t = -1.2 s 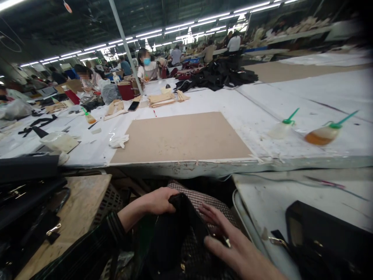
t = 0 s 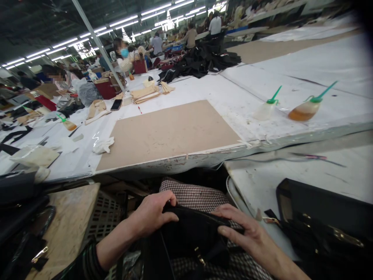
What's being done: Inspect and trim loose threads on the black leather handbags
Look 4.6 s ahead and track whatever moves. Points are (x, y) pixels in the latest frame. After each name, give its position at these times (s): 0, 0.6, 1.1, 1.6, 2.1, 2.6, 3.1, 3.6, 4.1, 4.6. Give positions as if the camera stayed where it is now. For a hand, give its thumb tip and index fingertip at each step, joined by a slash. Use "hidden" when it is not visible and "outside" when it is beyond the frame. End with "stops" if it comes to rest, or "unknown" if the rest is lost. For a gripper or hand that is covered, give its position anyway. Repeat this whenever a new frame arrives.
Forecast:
black leather handbag: (186, 240) (193, 237) (196, 241) (194, 247) (195, 244) (194, 241) (195, 242) stops
left hand: (176, 219)/(174, 208) (179, 212)/(174, 218) (181, 249)/(176, 247) (182, 246)/(179, 248) (179, 217)/(175, 225) (178, 208)/(174, 216) (177, 207)/(173, 216) (176, 208)/(172, 217) stops
right hand: (221, 229)/(212, 217) (220, 223)/(211, 218) (222, 231)/(221, 230) (219, 238)/(215, 238) (212, 224)/(212, 235) (210, 219)/(204, 210) (212, 219)/(206, 214) (220, 221)/(218, 227) (216, 219)/(222, 226) (209, 218)/(202, 209)

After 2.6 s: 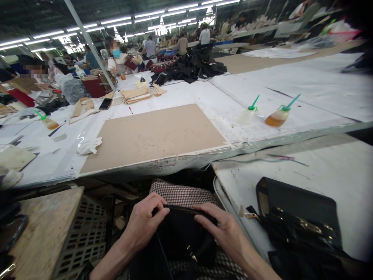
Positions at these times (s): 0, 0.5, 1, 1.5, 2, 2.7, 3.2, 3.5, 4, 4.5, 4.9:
black leather handbag: (182, 240) (183, 241) (183, 242) (183, 244) (183, 243) (183, 246) (183, 244) (183, 244) (180, 249) (178, 251) (178, 251)
right hand: (197, 217)/(192, 209) (199, 216)/(194, 212) (206, 218)/(204, 225) (203, 217)/(208, 223) (196, 216)/(190, 208) (194, 220)/(195, 224) (193, 217)/(188, 209) (191, 214)/(186, 214) (185, 216)/(187, 223) (167, 214)/(174, 222) (169, 214)/(175, 223)

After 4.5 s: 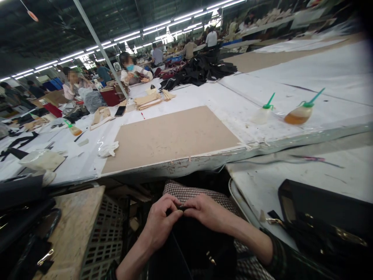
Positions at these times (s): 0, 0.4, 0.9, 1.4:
left hand: (180, 212)/(178, 219) (178, 209)/(175, 218) (179, 215)/(176, 203) (172, 227)/(178, 220)
right hand: (184, 212)/(191, 221) (186, 212)/(192, 221) (184, 214)/(184, 221) (192, 210)/(189, 217)

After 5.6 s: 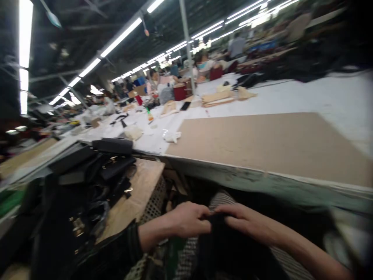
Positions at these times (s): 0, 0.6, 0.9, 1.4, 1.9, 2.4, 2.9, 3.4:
black leather handbag: (233, 253) (233, 260) (238, 262) (240, 262) (241, 264) (239, 265) (240, 267) (236, 269)
left hand: (215, 230)/(217, 230) (199, 227)/(204, 233) (206, 222)/(210, 218) (212, 220)/(215, 223) (214, 219)/(216, 222) (215, 220)/(214, 223) (214, 218)/(214, 222) (221, 224)/(225, 229)
right hand: (225, 223)/(215, 222) (235, 225)/(226, 222) (234, 225)/(228, 222) (235, 224)/(230, 225) (234, 223)/(228, 222) (232, 222)/(227, 218) (233, 225)/(226, 221) (233, 226)/(226, 227)

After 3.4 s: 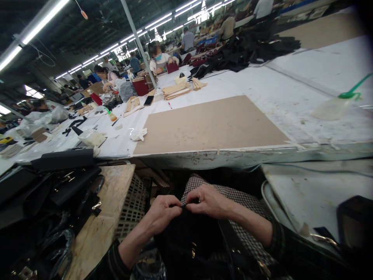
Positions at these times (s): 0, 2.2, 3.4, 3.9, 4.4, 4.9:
black leather handbag: (195, 244) (244, 207) (238, 202) (234, 205) (206, 213) (214, 211)
left hand: (181, 209)/(185, 212) (204, 199)/(206, 191) (204, 230)/(202, 202) (181, 230)/(186, 207) (181, 211)/(187, 200) (182, 207)/(200, 199)
right hand: (191, 207)/(187, 209) (266, 192)/(253, 184) unknown

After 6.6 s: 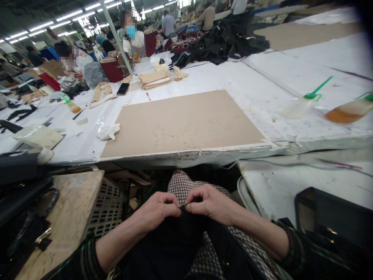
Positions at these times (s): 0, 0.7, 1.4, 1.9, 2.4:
black leather handbag: (184, 247) (171, 243) (162, 246) (169, 247) (175, 244)
left hand: (181, 214)/(177, 214) (167, 214)/(168, 208) (158, 213)/(160, 211) (157, 217)/(159, 215) (162, 215)/(167, 215)
right hand: (189, 210)/(187, 212) (187, 204)/(184, 207) (178, 206)/(173, 210) (179, 213)/(175, 219) (182, 209)/(179, 218)

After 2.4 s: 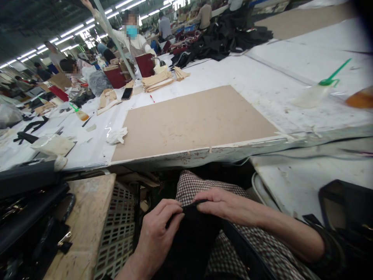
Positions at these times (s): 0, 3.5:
right hand: (201, 209)/(198, 218) (359, 241)/(343, 242)

